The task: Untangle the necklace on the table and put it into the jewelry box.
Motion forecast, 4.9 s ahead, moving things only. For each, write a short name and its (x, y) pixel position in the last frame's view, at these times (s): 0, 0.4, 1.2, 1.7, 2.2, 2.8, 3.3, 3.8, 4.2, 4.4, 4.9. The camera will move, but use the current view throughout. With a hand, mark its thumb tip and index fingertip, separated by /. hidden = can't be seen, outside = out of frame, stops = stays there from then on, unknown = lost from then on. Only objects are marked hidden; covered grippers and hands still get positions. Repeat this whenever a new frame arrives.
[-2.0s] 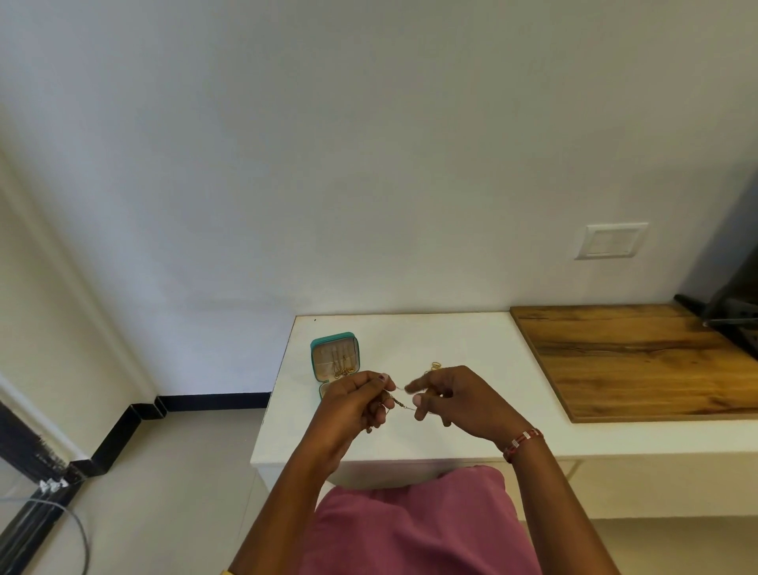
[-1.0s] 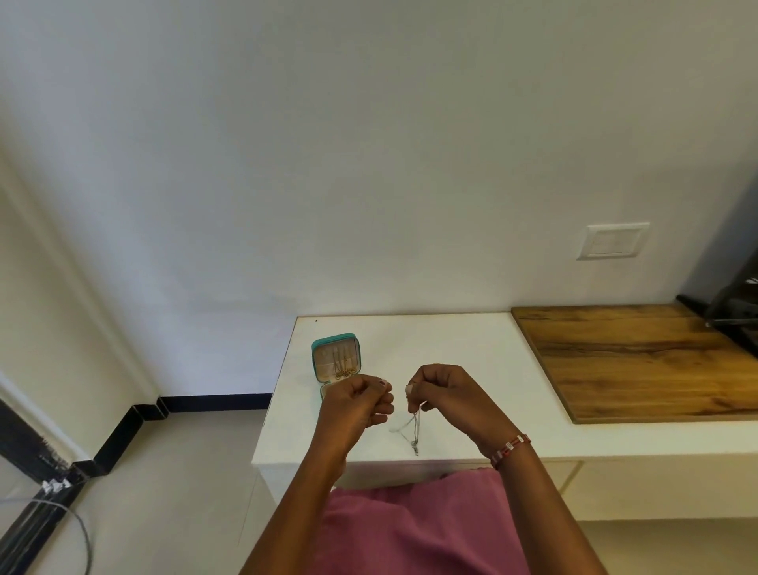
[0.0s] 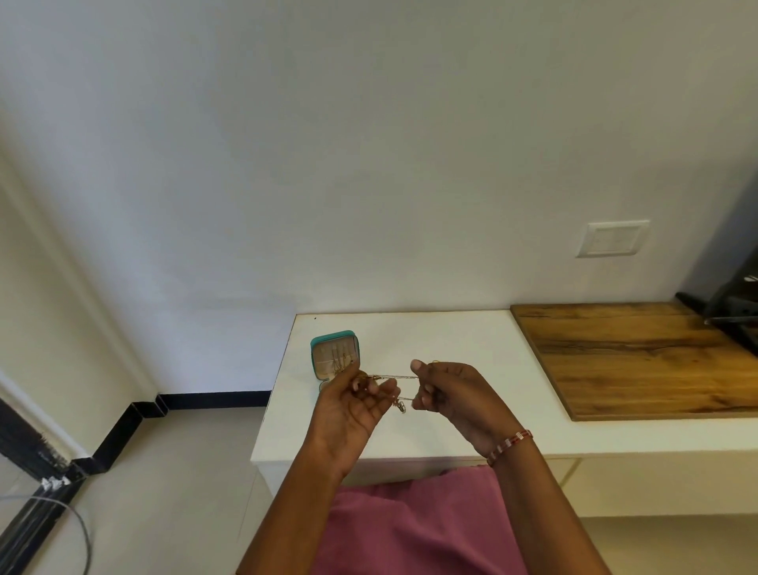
thin chain necklace with pendant: (398, 391) (391, 398) (363, 387) (334, 356) (324, 364) hidden hidden hidden (361, 349) stops
left hand: (359, 362)/(363, 379) (367, 373)/(379, 374) (341, 377)/(345, 375) (314, 357)/(317, 360) (315, 364)/(312, 363) (319, 361)/(312, 348) (320, 359)/(316, 346) (319, 360)/(314, 348) (320, 366)/(310, 353) (320, 384)/(310, 370) (326, 406)/(324, 391)
right hand: (410, 362)/(426, 392) (404, 372)/(395, 380) (378, 370)/(375, 372) (344, 346)/(345, 348) (330, 352)/(331, 350) (317, 346)/(320, 348) (327, 347)/(330, 344) (330, 352)/(334, 349) (338, 359)/(342, 351) (358, 370)/(355, 360) (373, 398)/(374, 391)

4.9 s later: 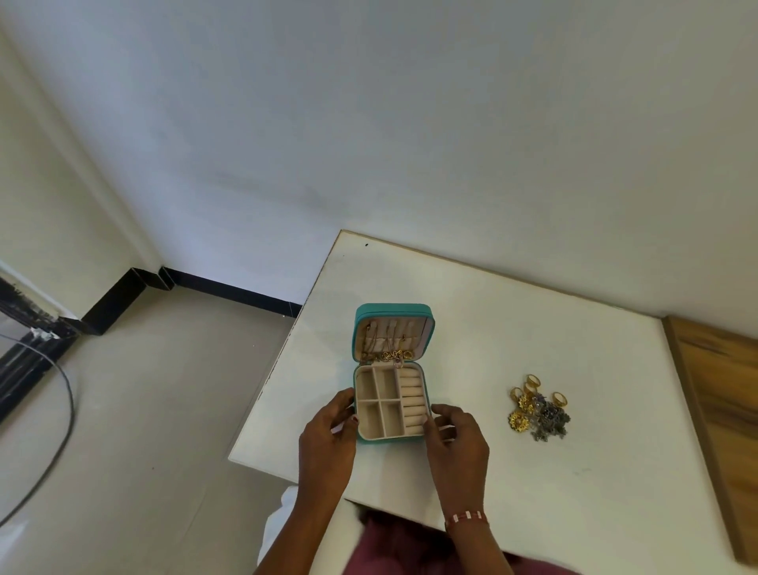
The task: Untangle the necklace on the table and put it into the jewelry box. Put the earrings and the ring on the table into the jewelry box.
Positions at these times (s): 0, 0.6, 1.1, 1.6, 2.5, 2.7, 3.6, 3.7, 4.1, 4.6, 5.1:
teal jewelry box: (392, 371) (449, 371) stops
round gold and black earring: (519, 421) (519, 421) (519, 421) (519, 421) (508, 441) (500, 450) (460, 470) (460, 470) (458, 468) (455, 469) (462, 473)
left hand: (354, 412)/(357, 384) (403, 417)/(410, 386) (403, 439)/(410, 416) (467, 488)/(486, 482) (461, 482)/(478, 476) (462, 481)/(478, 471) (455, 462)/(459, 457) (454, 461)/(460, 460) (450, 459)/(457, 458) (451, 461)/(454, 455) (460, 466)/(461, 462)
right hand: (428, 416)/(431, 402) (473, 426)/(475, 419) (505, 442)/(506, 439) (530, 452)/(529, 433) (512, 445)/(510, 439) (514, 447)/(506, 442) (518, 429)/(517, 422) (525, 415)/(531, 403) (526, 414)/(527, 410) (526, 422)/(533, 416) (520, 419)/(527, 420)

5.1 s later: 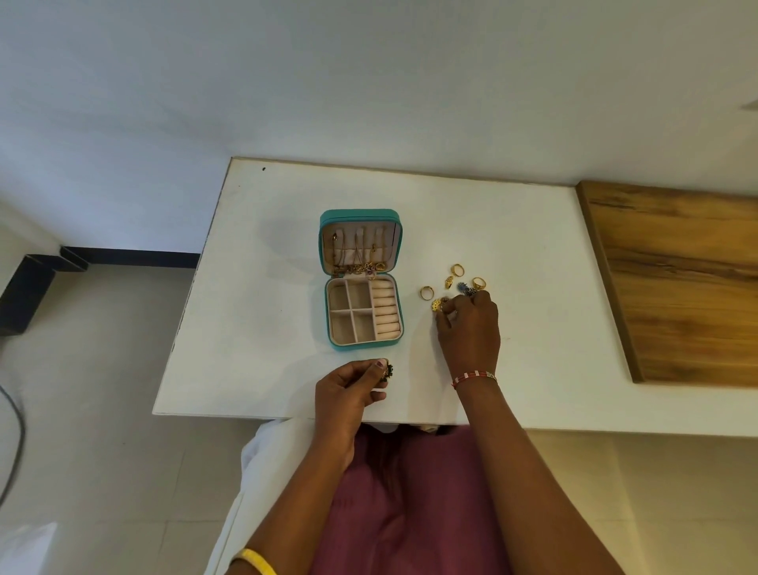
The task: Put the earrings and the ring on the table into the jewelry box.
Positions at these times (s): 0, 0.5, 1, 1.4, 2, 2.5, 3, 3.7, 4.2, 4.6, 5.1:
round gold and black earring: (386, 370) (379, 367) (375, 363) (373, 362) (381, 369) (378, 367) (347, 353) (341, 330) stops
round gold and black earring: (438, 305) (426, 338) (430, 353) (411, 379) (410, 377) (409, 374) (384, 354) (361, 333) (344, 330) stops
left hand: (382, 364)/(384, 361) (372, 362)/(375, 356) (370, 358)/(373, 355) (369, 359)/(372, 355) (383, 376)/(383, 354) (374, 366)/(373, 348) (340, 345)/(342, 332) (337, 322)/(331, 309) (315, 335)/(314, 313) (319, 340)/(319, 317) (319, 341)/(324, 323)
right hand: (442, 311)/(450, 310) (428, 338)/(427, 338) (428, 337)/(413, 338) (401, 361)/(397, 362) (393, 366)/(392, 371) (384, 369)/(385, 368) (383, 358)/(384, 340) (360, 333)/(361, 323) (344, 324)/(345, 321) (342, 314)/(343, 308) (378, 329)/(374, 324)

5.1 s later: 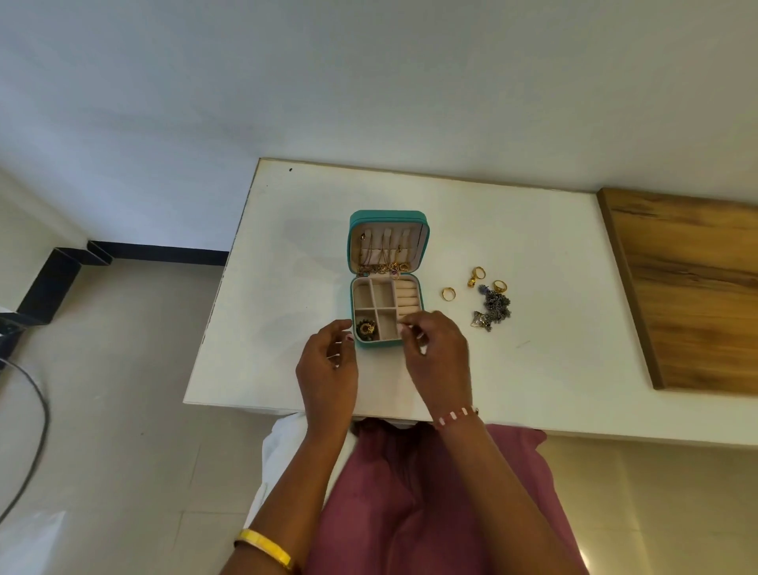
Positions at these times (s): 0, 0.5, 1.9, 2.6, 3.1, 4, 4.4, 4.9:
small sparkly earring: (477, 320) (477, 320) (391, 370) (389, 364) (371, 355) (390, 362) (390, 320) (390, 329)
small sparkly earring: hidden hidden (465, 320) (435, 355) (390, 319) stops
left hand: (345, 337)/(350, 319) (393, 369)/(406, 357) (388, 360)/(392, 350) (387, 364)/(386, 348) (367, 356)/(364, 342) (389, 361)/(375, 327) (363, 359)/(375, 346) (391, 358)/(400, 349)
right hand: (403, 327)/(399, 323) (440, 349)/(448, 329) (453, 346)/(470, 316) (435, 354)/(435, 343) (394, 313)/(393, 307) (396, 359)/(390, 350) (394, 316)/(394, 310) (431, 316)/(428, 307)

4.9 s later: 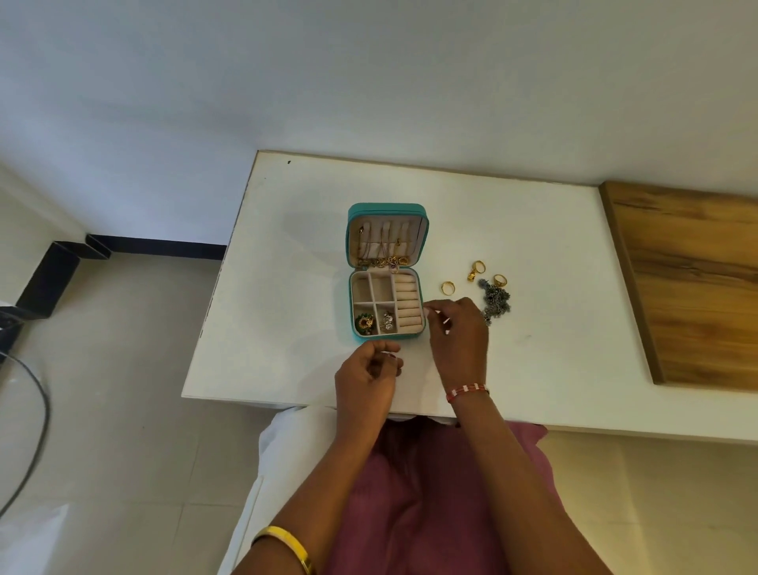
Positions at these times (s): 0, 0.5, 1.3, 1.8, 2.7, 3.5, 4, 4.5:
gold ring: (448, 288) (447, 289) (440, 309) (444, 295) (405, 351) (394, 349) (390, 348) (387, 347)
gold ring: (478, 267) (478, 267) (478, 267) (477, 267) (429, 336) (426, 317) (409, 324) (406, 324)
left hand: (389, 352)/(398, 344) (442, 324)/(459, 315) (431, 309)/(428, 296) (438, 298)/(434, 287) (400, 357)/(397, 342) (390, 352)/(385, 341) (385, 350)/(379, 341) (383, 350)/(379, 340)
right hand: (430, 310)/(427, 302) (452, 284)/(453, 275) (448, 312)/(442, 300) (488, 270)/(482, 264) (430, 339)/(431, 333) (422, 321)/(427, 308) (404, 333)/(413, 318) (410, 338)/(412, 329)

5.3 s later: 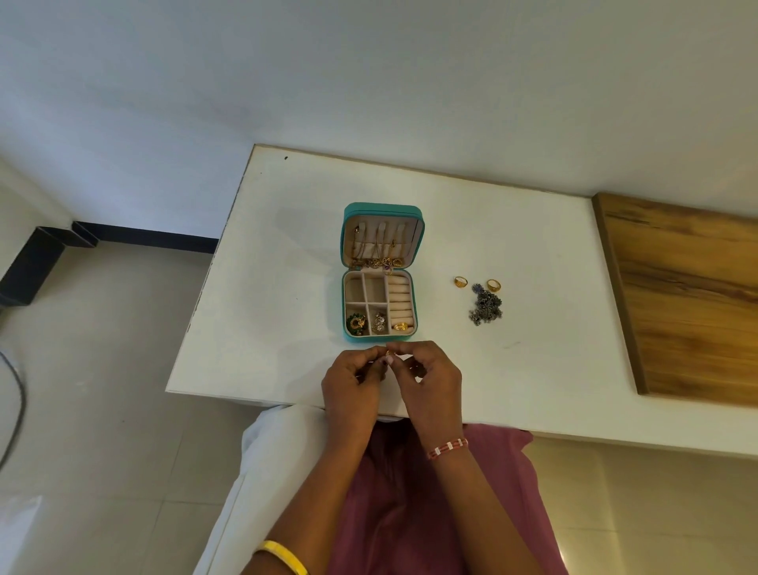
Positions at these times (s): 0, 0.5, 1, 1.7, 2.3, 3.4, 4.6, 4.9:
gold ring: (387, 352) (391, 351) (404, 310) (397, 327) (395, 308) (400, 316) hidden hidden
gold ring: (459, 281) (459, 281) (459, 281) (459, 281) (459, 281) (459, 281) (443, 297) (433, 305)
left hand: (380, 358)/(383, 343) (383, 351)/(384, 338) (364, 347)/(362, 335) (365, 349)/(365, 335) (363, 348)/(363, 337) (366, 349)/(365, 338) (420, 303)/(426, 289) (427, 302)/(433, 289)
right hand: (390, 357)/(388, 345) (395, 353)/(394, 341) (411, 310)/(406, 307) (398, 323)/(396, 314) (403, 310)/(397, 299) (415, 319)/(409, 305) (446, 299)/(444, 299) (439, 307)/(432, 307)

